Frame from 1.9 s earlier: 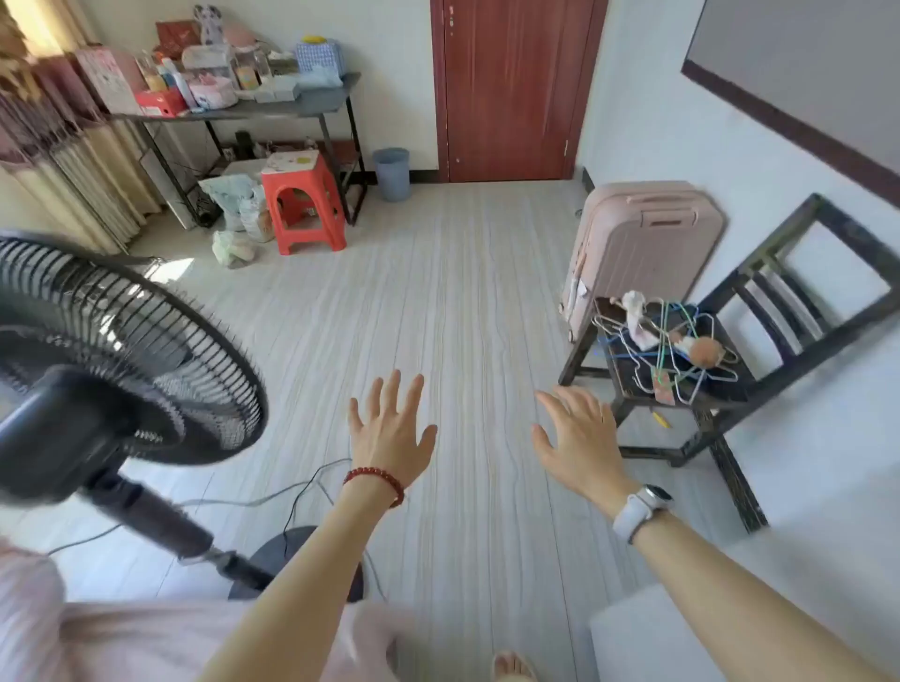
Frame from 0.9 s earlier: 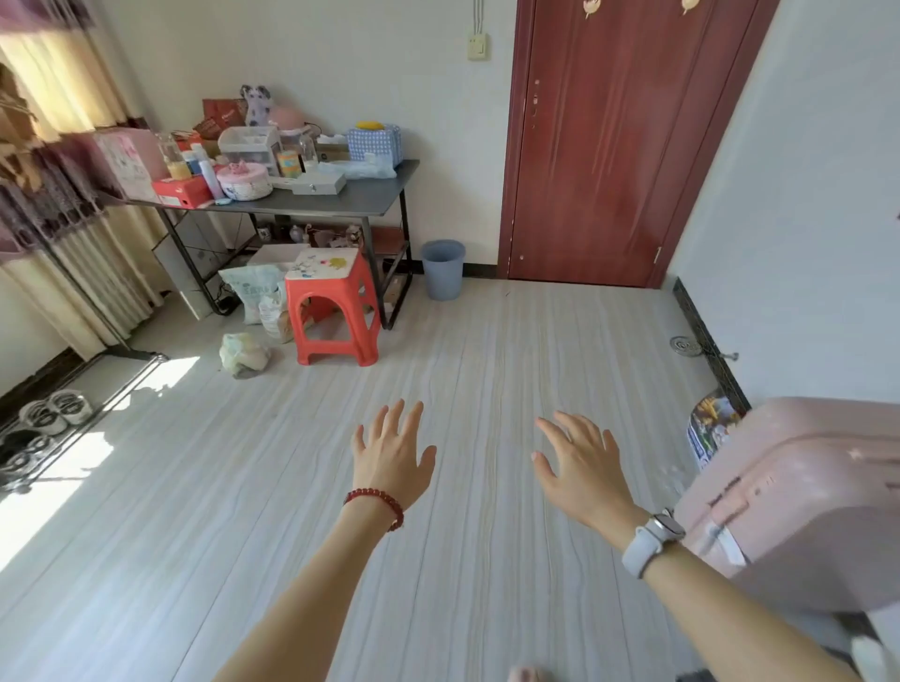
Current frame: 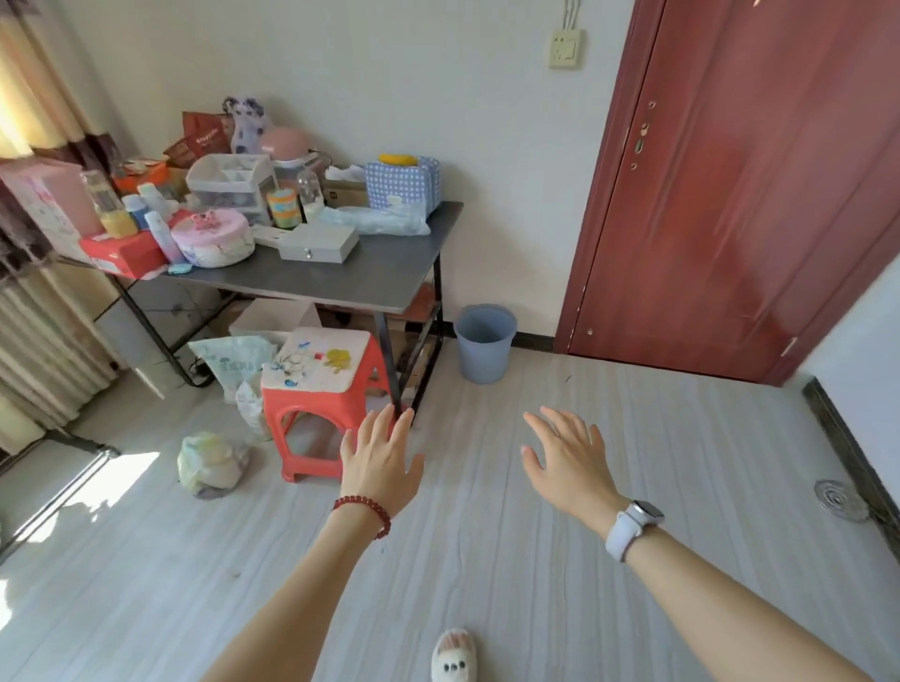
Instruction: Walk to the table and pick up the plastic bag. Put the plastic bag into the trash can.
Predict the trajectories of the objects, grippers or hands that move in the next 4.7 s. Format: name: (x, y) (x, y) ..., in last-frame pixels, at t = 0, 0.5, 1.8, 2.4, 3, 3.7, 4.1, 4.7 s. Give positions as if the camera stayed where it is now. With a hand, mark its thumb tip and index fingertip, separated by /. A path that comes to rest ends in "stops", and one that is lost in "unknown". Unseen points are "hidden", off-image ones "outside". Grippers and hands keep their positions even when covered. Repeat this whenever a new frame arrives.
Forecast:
translucent pale blue plastic bag: (373, 221) (373, 221) (372, 219) (413, 183) (517, 213) (502, 268) (499, 299) (494, 300)
left hand: (419, 450)/(407, 407) (454, 304)/(450, 283) (408, 253)/(396, 255) (435, 207)/(435, 218) (511, 223)/(511, 227) (477, 280)/(472, 275) (469, 310)/(464, 303) (466, 315)/(461, 308)
right hand: (523, 443)/(526, 410) (513, 304)/(518, 289) (413, 237)/(403, 225) (442, 200)/(438, 188) (544, 220)/(545, 220) (504, 262)/(502, 264) (492, 286)/(490, 287) (489, 269)/(486, 269)

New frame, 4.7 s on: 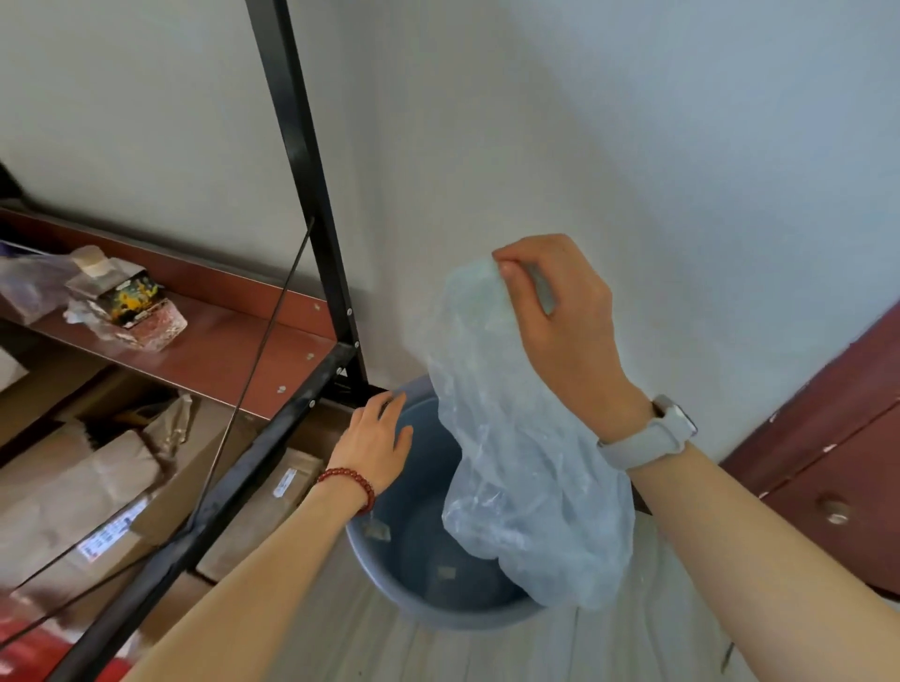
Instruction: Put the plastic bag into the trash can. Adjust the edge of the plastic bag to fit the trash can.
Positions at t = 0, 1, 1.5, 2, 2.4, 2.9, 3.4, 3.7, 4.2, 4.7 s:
translucent pale blue plastic bag: (523, 450) (483, 490) (445, 509) (441, 494) (444, 505) (455, 497) (464, 486) (489, 481) (491, 492) (499, 465)
blue plastic trash can: (450, 527) (445, 549) (462, 522) stops
left hand: (409, 423)/(401, 388) (380, 398)/(403, 399) (402, 407)/(413, 391) (356, 409)/(365, 413) (383, 384)/(400, 368) (445, 397)/(441, 361) (395, 425)/(392, 387) (417, 405)/(410, 389) (433, 476)/(417, 430) (416, 429)/(416, 415)
right hand: (516, 259)/(500, 257) (454, 339)/(442, 342) (448, 404)/(437, 403) (491, 395)/(491, 398) (514, 409)/(501, 394) (484, 399)/(479, 359) (564, 425)/(551, 409) (624, 430)/(609, 418) (625, 489)/(634, 437) (625, 461)/(620, 455)

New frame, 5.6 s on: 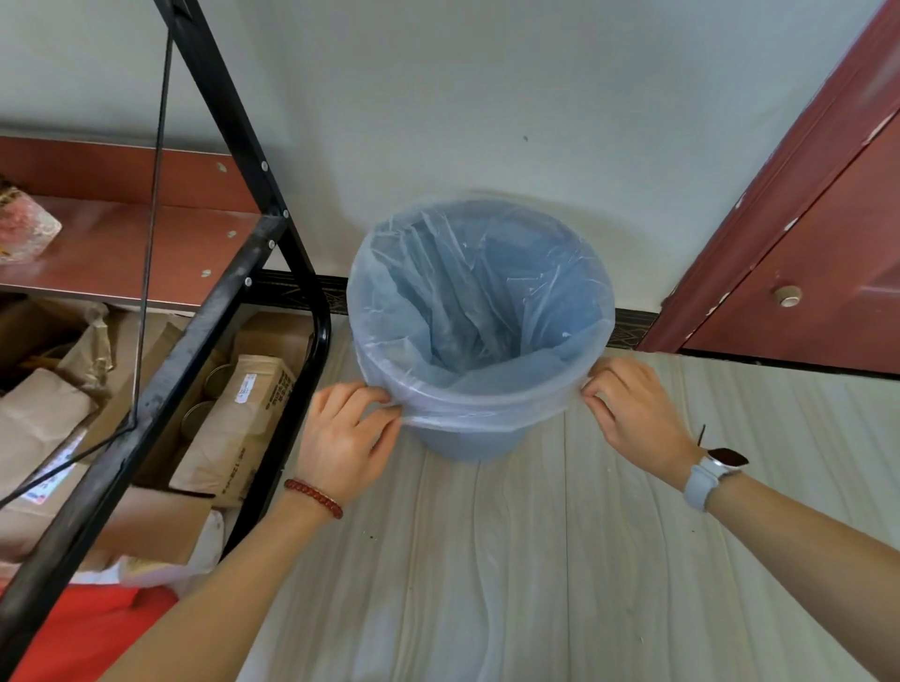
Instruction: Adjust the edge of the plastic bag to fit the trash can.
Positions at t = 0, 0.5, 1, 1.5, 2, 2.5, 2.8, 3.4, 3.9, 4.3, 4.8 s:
translucent pale blue plastic bag: (478, 312) (480, 317) (482, 328) (492, 338) (504, 381) (509, 418) (510, 414) (513, 425) (517, 414) (514, 409) (507, 417)
blue plastic trash can: (478, 330) (480, 331) (482, 329) (490, 331) (510, 386) (511, 424) (513, 422) (513, 430) (519, 417) (519, 413) (511, 421)
left hand: (399, 413)/(395, 406) (417, 361)/(366, 314) (411, 226)/(381, 186) (420, 234)/(400, 204) (442, 259)/(411, 219) (479, 241)/(464, 237) (481, 237)/(465, 234) (479, 259)/(465, 255) (453, 265)/(439, 256) (456, 271)/(437, 258) (471, 254)/(469, 246)
right hand: (588, 392)/(587, 392) (610, 324)/(589, 306) (466, 326)/(442, 308) (453, 334)/(438, 309) (530, 246)/(530, 228) (543, 246)/(541, 236) (537, 240)/(539, 247) (559, 279)/(574, 294) (547, 272)/(547, 238) (541, 268)/(536, 253) (516, 256)/(516, 248)

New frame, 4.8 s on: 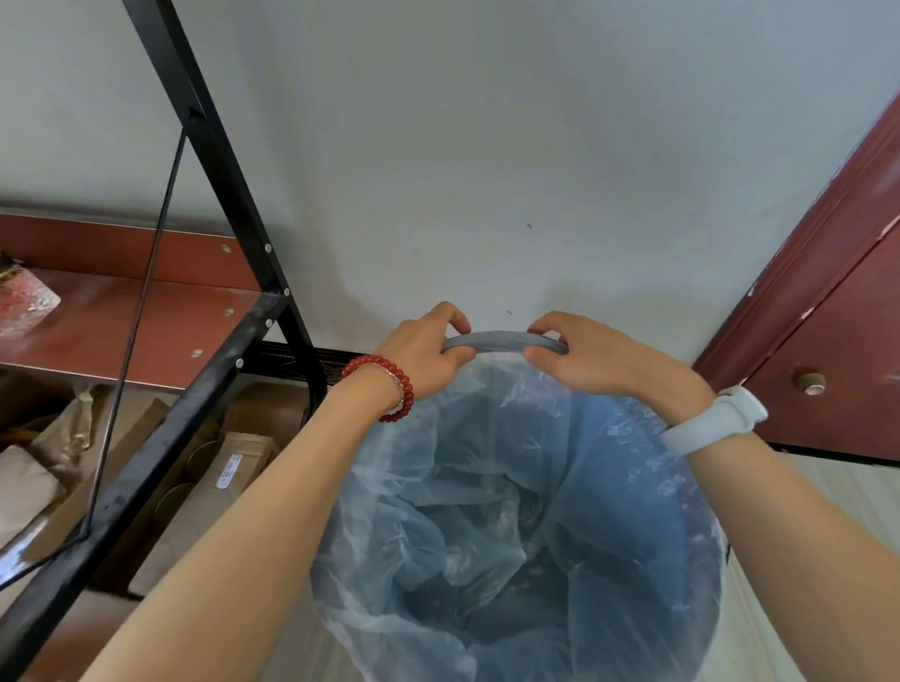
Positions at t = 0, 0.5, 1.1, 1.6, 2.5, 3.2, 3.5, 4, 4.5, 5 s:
translucent pale blue plastic bag: (513, 527) (517, 534) (520, 515) (520, 522) (528, 535) (537, 536) (534, 537) (544, 535) (553, 534) (530, 535)
blue plastic trash can: (517, 532) (520, 539) (524, 522) (523, 529) (531, 541) (540, 542) (533, 542) (541, 538) (541, 541) (529, 539)
left hand: (474, 342)/(472, 332) (481, 359)/(475, 356) (424, 408)/(418, 382) (479, 324)/(472, 328) (448, 379)/(423, 385) (466, 364)/(461, 364) (486, 341)/(484, 317) (487, 337)/(489, 332) (490, 348)/(477, 342) (478, 353)/(470, 350)
right hand: (521, 346)/(521, 335) (552, 357)/(556, 355) (554, 362)/(553, 341) (545, 328)/(544, 319) (534, 358)/(528, 349) (558, 380)/(559, 365) (550, 361)/(546, 349) (547, 337)/(545, 323) (573, 355)/(572, 347) (561, 357)/(562, 361)

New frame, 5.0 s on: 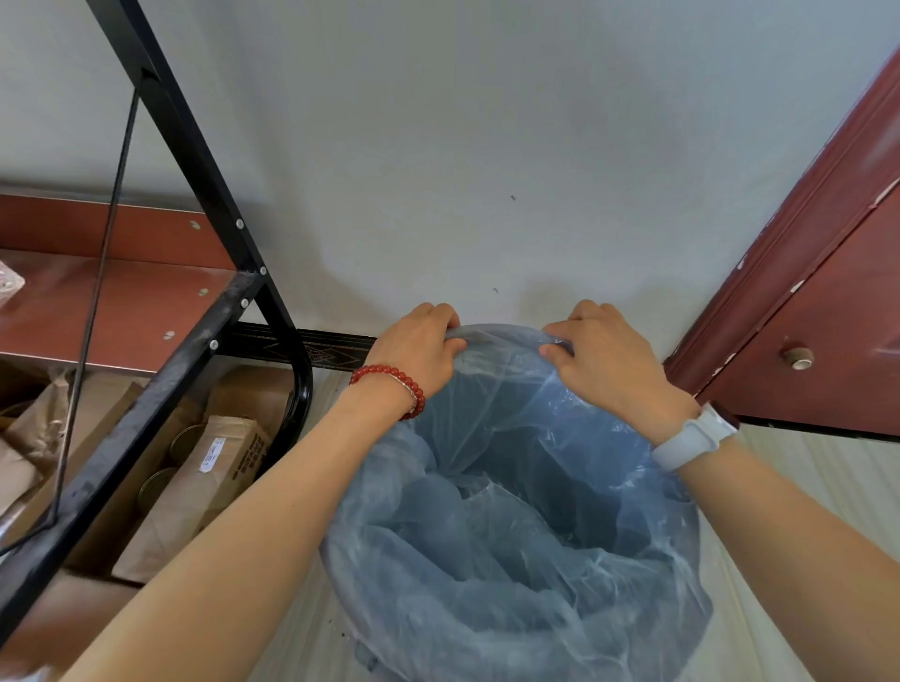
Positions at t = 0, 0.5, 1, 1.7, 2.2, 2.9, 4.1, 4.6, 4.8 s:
translucent pale blue plastic bag: (513, 513) (522, 491) (518, 513) (526, 513) (523, 519) (526, 492) (518, 504) (516, 478) (526, 495)
blue plastic trash can: (512, 518) (525, 496) (521, 517) (524, 519) (522, 524) (529, 496) (518, 511) (516, 486) (527, 502)
left hand: (460, 332)/(453, 329) (401, 355)/(388, 353) (467, 311)/(471, 297) (464, 325)/(457, 335) (468, 340)/(463, 345) (404, 350)/(404, 344) (468, 332)/(456, 332) (405, 348)/(394, 359) (448, 361)/(434, 335)
right hand: (545, 335)/(547, 338) (531, 339)/(534, 312) (520, 300)/(515, 292) (543, 333)/(571, 358) (546, 344)/(579, 370) (545, 335)/(541, 303) (560, 339)/(574, 344) (542, 333)/(552, 306) (551, 330)/(547, 325)

